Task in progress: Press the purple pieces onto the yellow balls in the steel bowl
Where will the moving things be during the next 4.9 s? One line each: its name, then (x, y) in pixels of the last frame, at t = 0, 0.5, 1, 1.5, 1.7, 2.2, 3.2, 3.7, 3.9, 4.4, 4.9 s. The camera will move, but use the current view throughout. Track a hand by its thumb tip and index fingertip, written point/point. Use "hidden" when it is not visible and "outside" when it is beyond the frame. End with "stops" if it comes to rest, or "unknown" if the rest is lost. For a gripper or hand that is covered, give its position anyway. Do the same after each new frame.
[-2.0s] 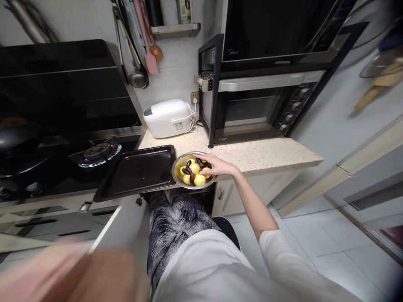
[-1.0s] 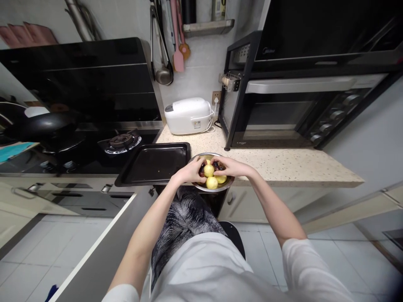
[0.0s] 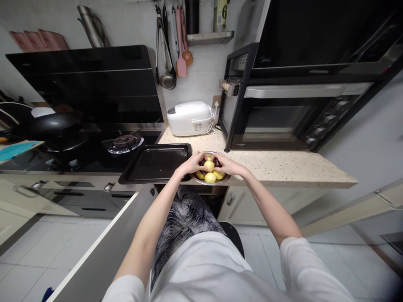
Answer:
steel bowl: (210, 169) (210, 166) (210, 166) (210, 166) (210, 166) (210, 166) (211, 166) (203, 156) (188, 154) (172, 154) (168, 151)
bunch of purple pieces: (210, 164) (208, 162) (208, 161) (173, 160) (148, 170) (145, 174) stops
left hand: (210, 171)/(206, 162) (206, 169)/(205, 161) (207, 164)/(207, 160) (166, 159)/(166, 155) (146, 170)/(147, 166) (141, 173)/(146, 171) (211, 175)/(210, 160) (213, 171)/(201, 149) (203, 162)/(188, 145) (186, 156)/(177, 144) (183, 156)/(171, 146)
right hand: (215, 170)/(212, 163) (216, 168)/(212, 162) (215, 166)/(213, 160) (187, 167)/(183, 161) (155, 177)/(152, 172) (148, 177)/(143, 173) (226, 169)/(228, 166) (220, 154)/(217, 153) (202, 144)/(199, 144) (182, 142)/(182, 142) (176, 138)/(178, 140)

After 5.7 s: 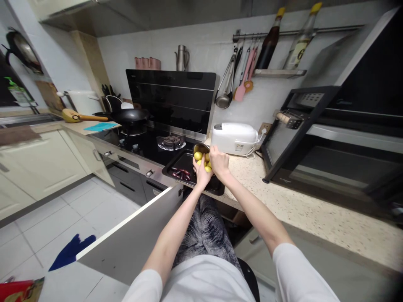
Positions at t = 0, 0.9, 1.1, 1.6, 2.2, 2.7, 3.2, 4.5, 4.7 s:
steel bowl: (203, 158) (202, 156) (206, 153) (219, 154) (246, 189) (244, 190) (244, 189) (248, 192) (248, 192)
yellow ball: hidden hidden hidden hidden (216, 173) (220, 171) (232, 188) (248, 191) (245, 190)
left hand: (215, 169)/(204, 154) (211, 171)/(202, 159) (212, 173)/(207, 164) (213, 175)/(211, 168) (217, 178)/(218, 169) (222, 175)/(222, 166) (232, 194)/(235, 182) (244, 215)/(248, 201) (232, 197)/(235, 188)
right hand: (211, 152)/(211, 152) (211, 159)/(207, 151) (215, 157)/(213, 149) (228, 151)/(228, 144) (270, 186)/(269, 183) (264, 190)/(265, 187) (266, 186)/(266, 181) (248, 194)/(245, 184) (248, 194)/(245, 186)

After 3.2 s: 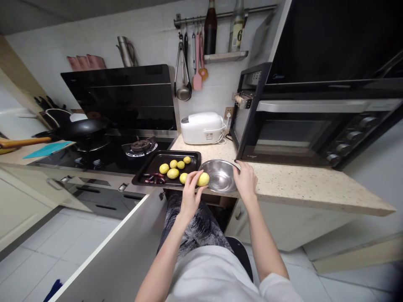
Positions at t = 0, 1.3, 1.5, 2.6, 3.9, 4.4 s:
yellow ball: (203, 179) (222, 176) (219, 176) (212, 186) (217, 191) (218, 188)
yellow ball: (184, 178) (184, 178) (184, 178) (206, 180) (209, 184) (209, 182)
left hand: (205, 184)/(204, 172) (219, 200)/(220, 187) (205, 187)/(207, 178) (207, 187)/(207, 175) (212, 198)/(214, 190) (210, 196)/(212, 185)
right hand: (235, 168)/(235, 162) (223, 179)/(218, 171) (223, 179)/(219, 172) (213, 184)/(210, 178) (222, 191)/(215, 187) (227, 191)/(224, 189)

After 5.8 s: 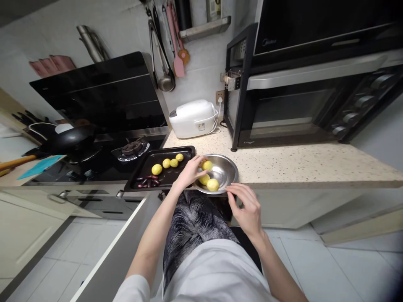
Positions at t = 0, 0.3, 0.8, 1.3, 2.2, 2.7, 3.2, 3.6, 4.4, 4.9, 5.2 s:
yellow ball: (174, 163) (174, 163) (174, 163) (174, 163) (177, 161) (209, 197) (219, 172) (218, 169) stops
left hand: (208, 171)/(210, 163) (207, 170)/(210, 164) (204, 169)/(209, 165) (205, 168)/(209, 165) (178, 166)/(179, 158) (210, 202)/(212, 188) stops
right hand: (230, 193)/(225, 192) (228, 193)/(223, 192) (227, 193)/(221, 191) (227, 193)/(221, 191) (228, 193)/(222, 190) (213, 204)/(208, 192) (219, 177)/(219, 170) (218, 170)/(217, 168) (218, 165)/(217, 165) (217, 172)/(214, 165) (216, 170)/(214, 164)

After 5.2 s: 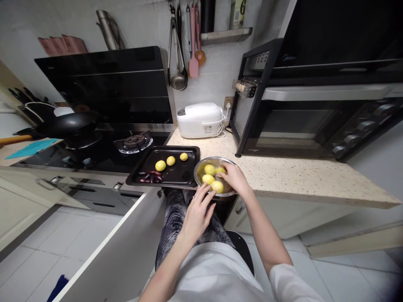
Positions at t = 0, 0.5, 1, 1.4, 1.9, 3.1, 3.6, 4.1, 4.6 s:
yellow ball: (161, 165) (161, 165) (161, 165) (161, 164) (204, 183) (228, 179) stops
left hand: (213, 203)/(219, 191) (213, 204)/(219, 191) (175, 173)/(174, 162) (164, 168)/(162, 162) (204, 189)/(206, 174) (221, 199)/(225, 187) (220, 200)/(225, 187) (182, 167)/(183, 159) (173, 164)/(174, 158)
right hand: (220, 173)/(219, 167) (224, 175)/(221, 168) (227, 176)/(224, 175) (237, 184)/(233, 183) (230, 190)/(225, 186) (228, 179)/(225, 174) (231, 177)/(229, 175) (230, 182)/(227, 177) (229, 183)/(227, 177)

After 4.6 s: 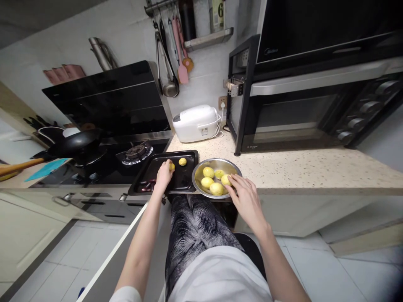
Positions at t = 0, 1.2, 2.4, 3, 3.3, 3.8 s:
yellow ball: (171, 167) (217, 177) stops
left hand: (173, 171)/(173, 164) (218, 180)/(220, 173) (217, 179)/(223, 180) (214, 179)/(218, 179) (213, 178)/(220, 180) (204, 170)/(212, 165)
right hand: (227, 185)/(225, 178) (228, 184)/(225, 177) (227, 185)/(225, 182) (223, 176)/(216, 167) (227, 174)/(219, 166) (233, 182)/(225, 180)

